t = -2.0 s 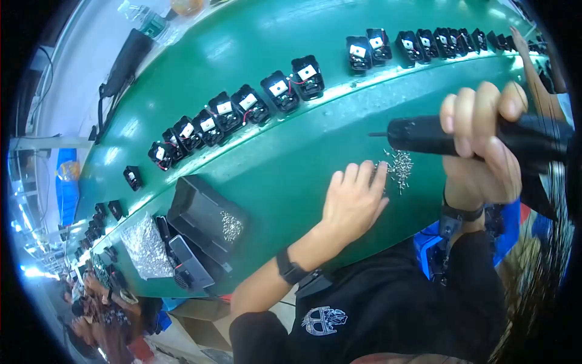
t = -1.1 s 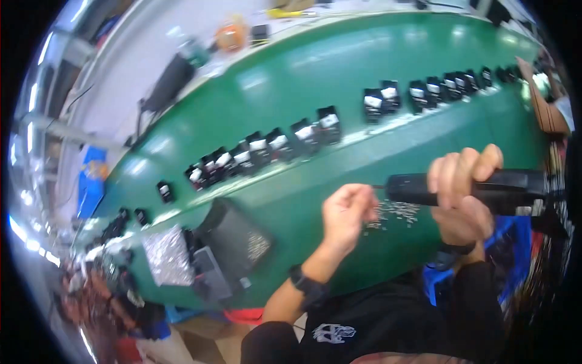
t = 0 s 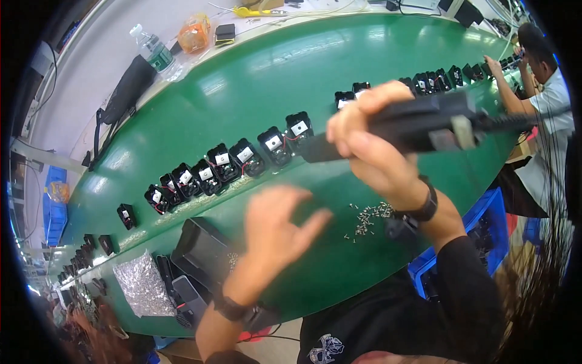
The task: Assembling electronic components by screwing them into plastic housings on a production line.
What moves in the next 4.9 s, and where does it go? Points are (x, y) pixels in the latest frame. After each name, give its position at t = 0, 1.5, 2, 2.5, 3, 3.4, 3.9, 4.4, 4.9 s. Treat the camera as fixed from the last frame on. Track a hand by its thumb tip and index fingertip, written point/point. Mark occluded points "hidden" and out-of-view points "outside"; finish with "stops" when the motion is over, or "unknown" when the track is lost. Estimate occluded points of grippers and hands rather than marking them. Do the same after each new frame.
black corded electric screwdriver: (400, 127) (309, 116) (381, 157) (446, 211) (455, 230) (407, 182) (309, 121) (292, 116) (294, 127)
black plastic housing with metal plate: (275, 147) (275, 147) (275, 147) (275, 147) (275, 147) (275, 147) (252, 153) (254, 155) (256, 161)
left hand: (322, 215)/(308, 196) (287, 162)/(266, 134) (293, 189)/(289, 175) (327, 227)/(315, 221) (336, 232)/(332, 219) (268, 181)/(239, 145) (261, 172)/(251, 135) (262, 173)/(254, 138) (262, 173)/(255, 143)
right hand: (353, 140)/(367, 100) (317, 101)/(311, 79) (351, 168)/(362, 128) (449, 235)/(459, 188) (435, 268)/(460, 223) (349, 207)/(371, 162) (263, 144)/(267, 108) (258, 130)/(260, 102) (251, 153)/(256, 134)

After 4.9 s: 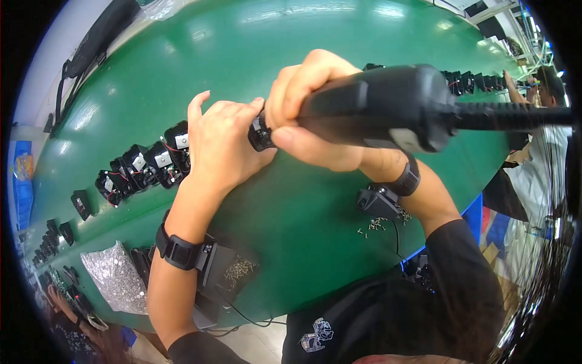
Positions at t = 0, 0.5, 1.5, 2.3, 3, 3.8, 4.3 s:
black corded electric screwdriver: (355, 109) (514, 194) (496, 233) (494, 252) (413, 87) (351, 87) (297, 97)
black plastic housing with metal plate: (261, 131) (217, 157) stops
left hand: (264, 144)/(261, 106) (188, 214)/(105, 130) (375, 195)/(373, 178) (348, 180)/(359, 192) (275, 142)/(264, 94) (274, 137)/(268, 99) (244, 155)/(233, 117)
right hand: (275, 131)/(294, 106) (519, 205)/(537, 170) (507, 263)/(522, 254) (493, 295)/(524, 265) (340, 96)/(355, 48) (277, 124)/(287, 98) (256, 134)/(268, 102)

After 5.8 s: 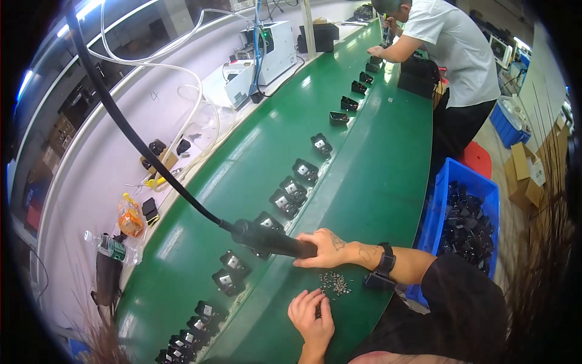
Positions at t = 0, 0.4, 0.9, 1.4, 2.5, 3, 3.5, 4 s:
black corded electric screwdriver: (271, 241) (274, 227) (282, 221) (273, 215) (322, 289) (308, 330) (246, 265) (209, 270)
left hand: (327, 300)/(324, 297) (325, 302)/(322, 300) (323, 302)/(318, 303) (321, 303)/(319, 306) (272, 308)/(280, 304) (263, 322)/(277, 320) (235, 307)/(212, 284) (241, 301)/(217, 282)
right hand: (297, 265)/(298, 248) (295, 262)/(298, 247) (298, 256)/(300, 239) (293, 246)/(289, 209) (327, 291)/(315, 241) (339, 342)/(314, 273) (228, 297)/(213, 274) (197, 287)/(188, 268)

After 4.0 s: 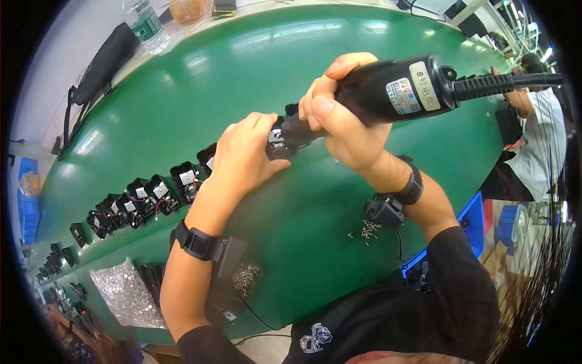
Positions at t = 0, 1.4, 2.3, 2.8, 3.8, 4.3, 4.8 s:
black corded electric screwdriver: (373, 96) (341, 111) (493, 199) (492, 207) (501, 222) (478, 184) (416, 111)
black plastic housing with metal plate: (306, 124) (306, 124) (306, 124) (306, 124) (306, 124) (271, 137) (275, 134)
left hand: (281, 163)/(273, 121) (280, 159)/(272, 127) (350, 208)/(353, 201) (332, 201)/(329, 196) (352, 198)/(359, 215) (267, 165)/(258, 111) (277, 155)/(270, 113)
right hand: (310, 105)/(328, 68) (281, 133)/(295, 118) (463, 213)/(479, 182) (467, 222)/(488, 190) (503, 243)/(516, 200) (443, 192)/(467, 159) (368, 114)/(390, 76)

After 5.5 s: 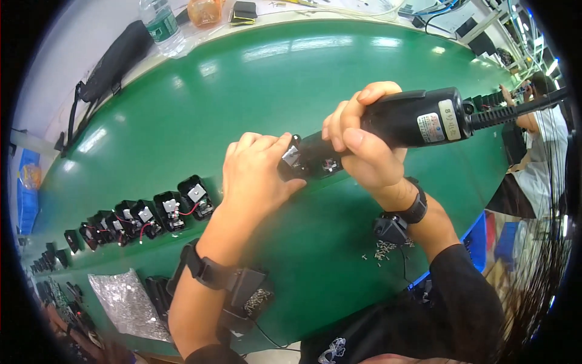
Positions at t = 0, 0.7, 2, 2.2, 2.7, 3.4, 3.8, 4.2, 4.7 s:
black corded electric screwdriver: (391, 123) (384, 116) (509, 207) (519, 210) (522, 209) (508, 210) (522, 220) (439, 170) (377, 138)
black plastic housing with metal plate: (292, 157) (297, 155) (297, 164) (297, 164) (297, 164) (297, 164) (297, 164) (288, 171) (269, 166)
left hand: (296, 181)/(288, 137) (297, 178)/(290, 134) (282, 143)/(277, 116) (345, 165)/(343, 142) (369, 175)/(360, 160) (342, 182)/(355, 178) (366, 246)/(356, 200) (285, 186)/(278, 126) (271, 188)/(260, 146)
right hand: (347, 131)/(364, 89) (335, 129)/(346, 91) (506, 228)/(519, 186) (518, 229)/(530, 190) (513, 217)/(526, 188) (501, 221)/(515, 190) (507, 233)/(522, 195) (398, 175)/(425, 131) (324, 150)/(341, 98)

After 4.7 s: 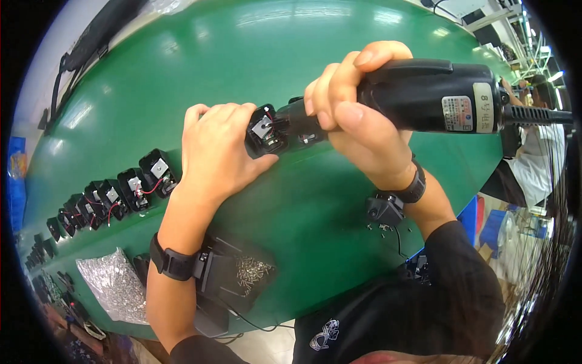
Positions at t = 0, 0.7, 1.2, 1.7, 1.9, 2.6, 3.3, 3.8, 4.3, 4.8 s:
black corded electric screwdriver: (400, 98) (375, 84) (370, 83) (359, 82) (355, 84) (266, 84) (481, 157) (478, 171) (473, 163) (472, 189)
black plastic housing with metal plate: (265, 130) (265, 132) (263, 132) (263, 133) (263, 133) (273, 149) (285, 170) stops
left hand: (265, 155)/(254, 109) (266, 157)/(253, 112) (264, 158)/(251, 115) (264, 158)/(250, 118) (266, 155)/(248, 128) (238, 160)/(224, 124) (396, 224)/(407, 197) (390, 211)/(394, 209) (374, 199)/(375, 192) (337, 170)/(349, 169)
right hand: (338, 107)/(360, 50) (318, 106)/(333, 44) (334, 101)/(338, 41) (326, 96)/(323, 39) (320, 106)/(323, 47) (240, 105)/(248, 78) (458, 147)/(469, 135) (460, 162)/(473, 147) (455, 167)/(467, 152) (455, 203)/(475, 179)

